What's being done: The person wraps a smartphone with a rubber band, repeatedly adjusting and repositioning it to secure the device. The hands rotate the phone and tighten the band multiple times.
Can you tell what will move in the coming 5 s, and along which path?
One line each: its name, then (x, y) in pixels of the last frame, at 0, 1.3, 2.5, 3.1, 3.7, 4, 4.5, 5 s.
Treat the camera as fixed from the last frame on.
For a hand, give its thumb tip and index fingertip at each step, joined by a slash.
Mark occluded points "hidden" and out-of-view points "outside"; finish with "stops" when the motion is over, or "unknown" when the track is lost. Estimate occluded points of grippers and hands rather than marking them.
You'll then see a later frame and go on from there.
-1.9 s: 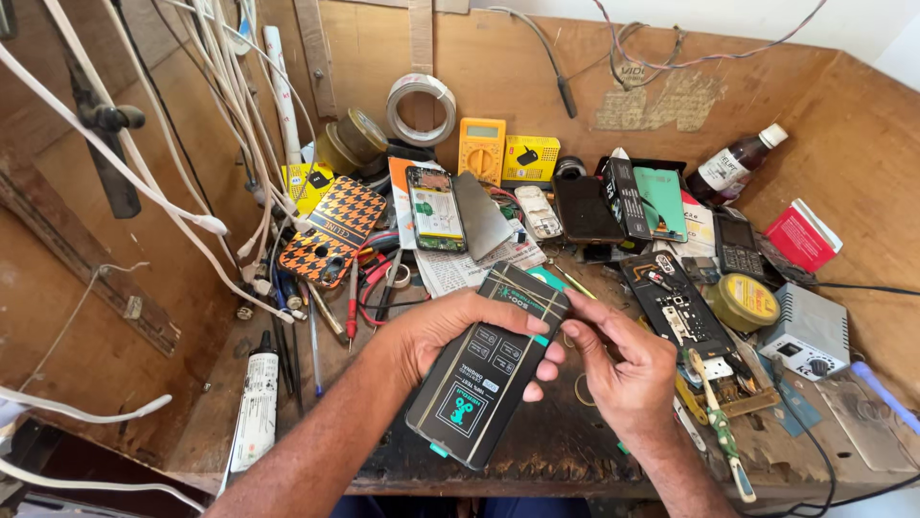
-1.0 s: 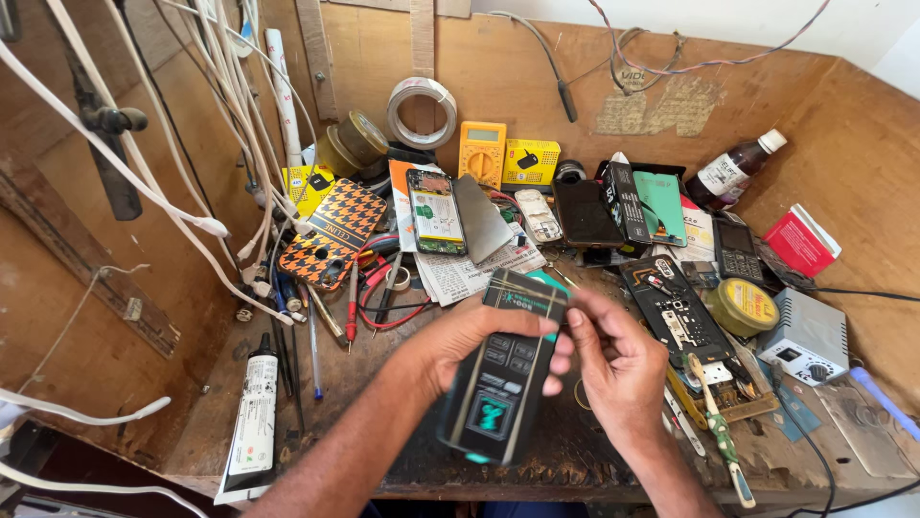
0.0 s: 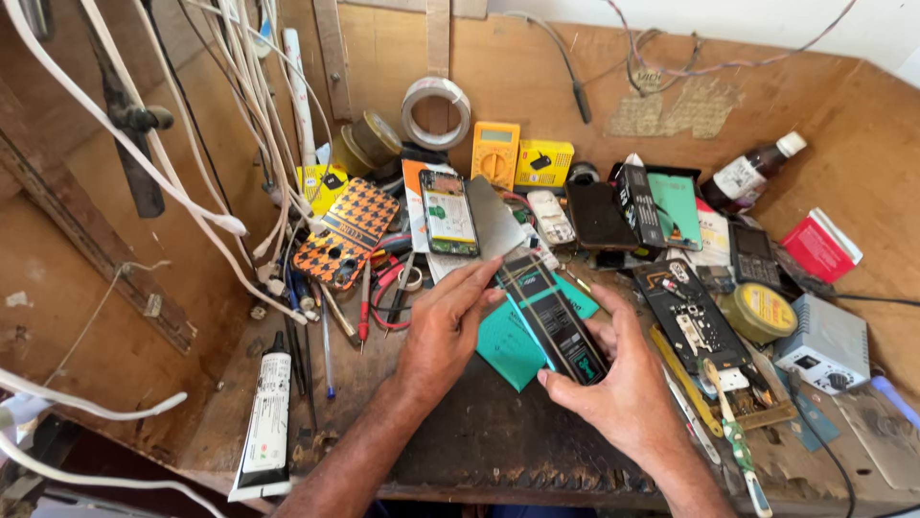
smartphone with black and teal printed screen film: (553, 321) (502, 337) (512, 363) (508, 350) (530, 321) stops
left hand: (487, 295)/(499, 262) (430, 277)/(531, 287) (462, 278)/(553, 302) (452, 284)/(533, 300) (475, 280)/(460, 248) (481, 279)/(452, 236) (480, 280)/(453, 244) (479, 282)/(454, 250)
right hand: (544, 375)/(597, 287) (524, 361)/(565, 297) (554, 298)/(554, 291) (526, 357)/(559, 306) (505, 375)/(567, 295) (502, 374)/(567, 291) stops

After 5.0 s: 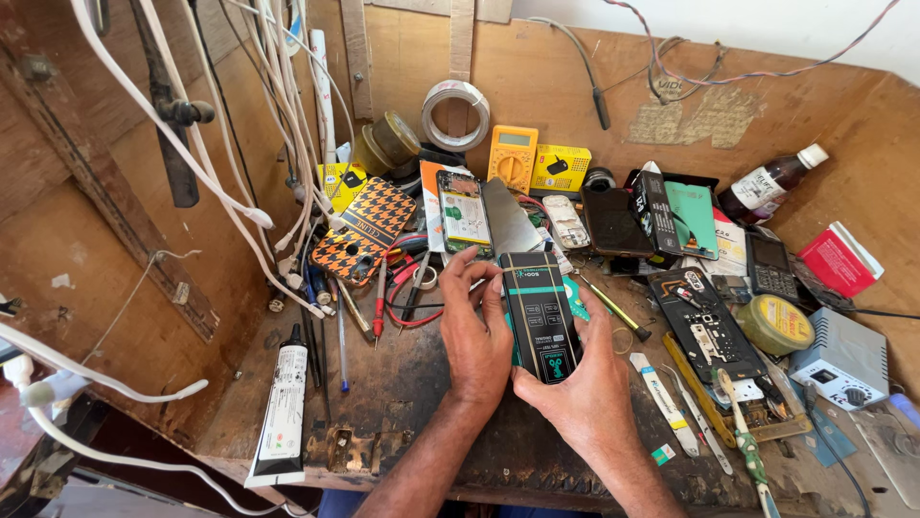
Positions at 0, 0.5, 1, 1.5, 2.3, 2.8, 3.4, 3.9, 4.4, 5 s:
smartphone with black and teal printed screen film: (540, 318) (540, 308) (535, 324) (515, 329) (526, 307) (485, 293) (509, 305) (510, 312) (521, 341) (492, 288)
thin tan rubber band: hidden hidden hidden hidden (599, 333) (591, 330) (570, 323) (573, 325) (614, 346) (569, 372)
left hand: (495, 281)/(471, 250) (475, 284)/(510, 287) (449, 245)/(502, 271) (451, 282)/(489, 285) (494, 244)/(561, 299) (456, 247)/(519, 271) (481, 255)/(552, 294) (482, 259)/(557, 307) (537, 384)/(532, 371) (516, 308)/(538, 283)
right hand: (515, 372)/(582, 289) (519, 369)/(596, 282) (537, 394)/(579, 267) (571, 348)/(601, 252) (565, 227)/(547, 256) (581, 342)/(593, 347) (564, 320)/(563, 331) (605, 304)/(593, 310) (681, 265)/(648, 249) (661, 350)/(655, 377)

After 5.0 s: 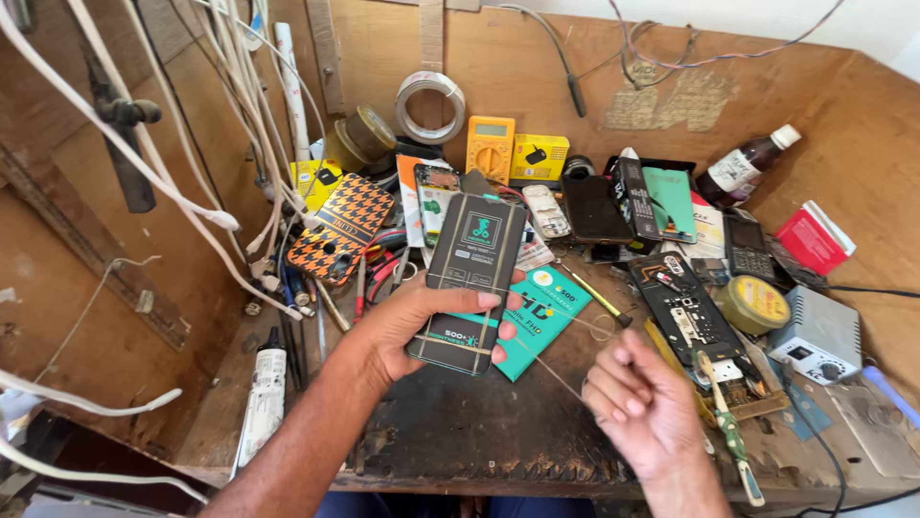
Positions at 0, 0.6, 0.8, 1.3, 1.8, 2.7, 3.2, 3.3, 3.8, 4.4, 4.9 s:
smartphone with black and teal printed screen film: (467, 283) (523, 356) (540, 360) (513, 342) (518, 347) (501, 314) (541, 309) (551, 303) (551, 304) (547, 309) (516, 294)
thin tan rubber band: (543, 364) (586, 302) (578, 301) (517, 342) (517, 337) hidden hidden hidden hidden hidden hidden
left hand: (490, 303)/(514, 276) (535, 411)/(534, 385) (545, 412)/(536, 386) (533, 377)/(550, 356) (534, 359)/(546, 350) (474, 252)/(542, 301) (472, 249)/(492, 289) (470, 231)/(473, 247) (487, 255)/(440, 258) (490, 202)/(467, 246) (480, 236)/(561, 272)
right hand: (637, 337)/(633, 365) (646, 294)/(623, 298) (627, 279)/(605, 288) (552, 390)/(545, 401) (555, 376)/(551, 395) (577, 295)/(537, 310) (601, 258)/(578, 268) (611, 254)/(589, 262) (611, 258)/(589, 264) (609, 258)/(585, 266) (580, 238)/(559, 255)

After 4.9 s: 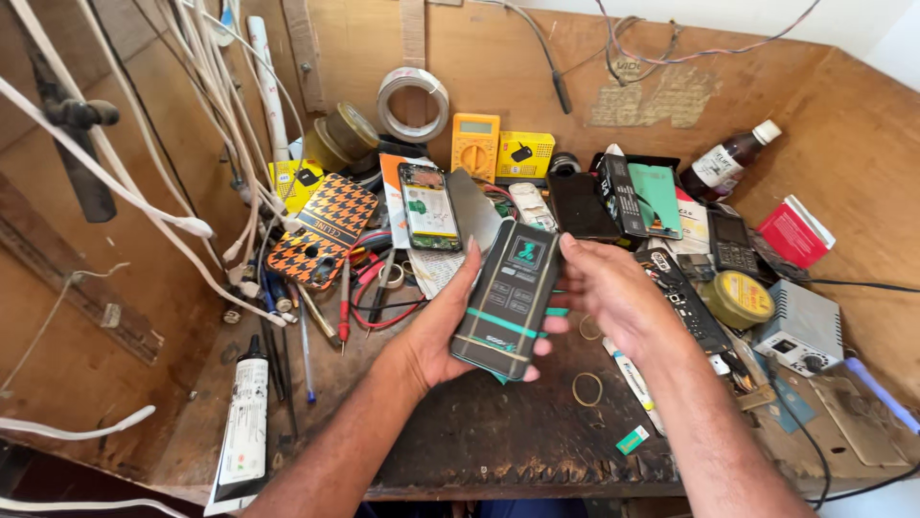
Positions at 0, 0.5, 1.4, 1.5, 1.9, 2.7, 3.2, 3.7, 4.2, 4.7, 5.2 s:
smartphone with black and teal printed screen film: (507, 298) (487, 314) (482, 311) (484, 309) (495, 325) (502, 281) (550, 341) (529, 338) (514, 336) (529, 311) (536, 308)
thin tan rubber band: (586, 388) (593, 388) (542, 319) (535, 332) (569, 344) (579, 370) (604, 294) (521, 343) (514, 337) (525, 322) (533, 310)
left hand: (469, 240)/(552, 275) (462, 259)/(533, 310) (451, 262)/(530, 296) (453, 262)/(532, 299) (508, 360)/(512, 352) (511, 330)/(522, 312) (538, 411)/(517, 383) (542, 390)/(548, 367) (528, 320)/(536, 329) (541, 378)/(528, 296) (544, 362)/(543, 322)
right hand: (571, 240)/(550, 256) (596, 371)/(607, 374) (558, 327)/(550, 310) (561, 329)/(548, 321) (645, 252)/(614, 248) (652, 340)/(653, 355) (666, 273)/(633, 279) (539, 371)/(539, 378) (593, 287)/(570, 293) (583, 253)/(567, 266) (565, 292)/(567, 285)

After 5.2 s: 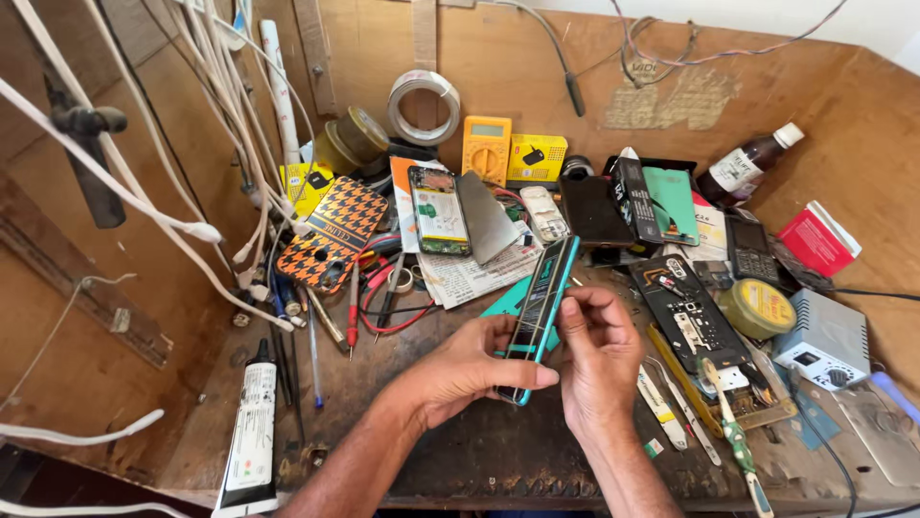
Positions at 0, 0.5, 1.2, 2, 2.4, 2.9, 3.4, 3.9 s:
smartphone with black and teal printed screen film: (538, 319) (534, 321) (543, 330) (548, 350) (545, 357) (544, 347) (517, 319) (515, 313)
thin tan rubber band: (535, 322) (530, 325) (534, 334) (536, 372) (533, 381) (540, 354) (514, 325) (515, 316)
left hand: (546, 378)/(545, 334) (539, 376)/(535, 338) (547, 402)/(513, 319) (488, 318)/(494, 282) (477, 320)/(484, 288) (560, 411)/(505, 324) (546, 374)/(525, 318) (544, 363)/(520, 314)
right hand: (567, 303)/(570, 295) (552, 324)/(552, 324) (646, 302)/(609, 293) (632, 269)/(550, 265) (631, 276)/(545, 270) (628, 262)/(537, 274) (584, 315)/(573, 309) (551, 332)/(553, 323)

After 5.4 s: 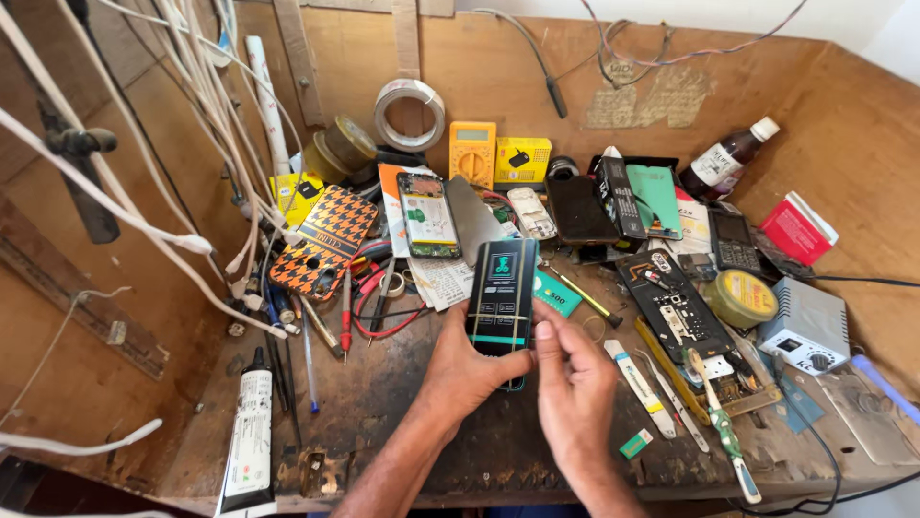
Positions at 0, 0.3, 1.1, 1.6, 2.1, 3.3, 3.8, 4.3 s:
smartphone with black and teal printed screen film: (502, 309) (499, 311) (502, 315) (499, 322) (495, 324) (481, 360) (458, 358) (466, 369)
thin tan rubber band: (500, 317) (497, 318) (501, 325) (499, 331) (495, 333) (482, 366) (458, 364) (466, 375)
thin tan rubber band: hidden hidden hidden hidden hidden (588, 331) (567, 333) (527, 327)
left hand: (532, 355)/(489, 307) (531, 353)/(484, 306) (532, 358)/(479, 296) (454, 301)/(479, 298) (447, 304)/(473, 300) (428, 280)/(499, 295) (423, 273)/(494, 303) (438, 276)/(514, 311)
right hand: (544, 330)/(537, 305) (539, 331)/(535, 307) (560, 321)/(537, 306) (555, 322)/(532, 307) (545, 324)/(526, 308) (580, 321)/(584, 319) (573, 325)/(579, 326) (529, 326)/(526, 339)

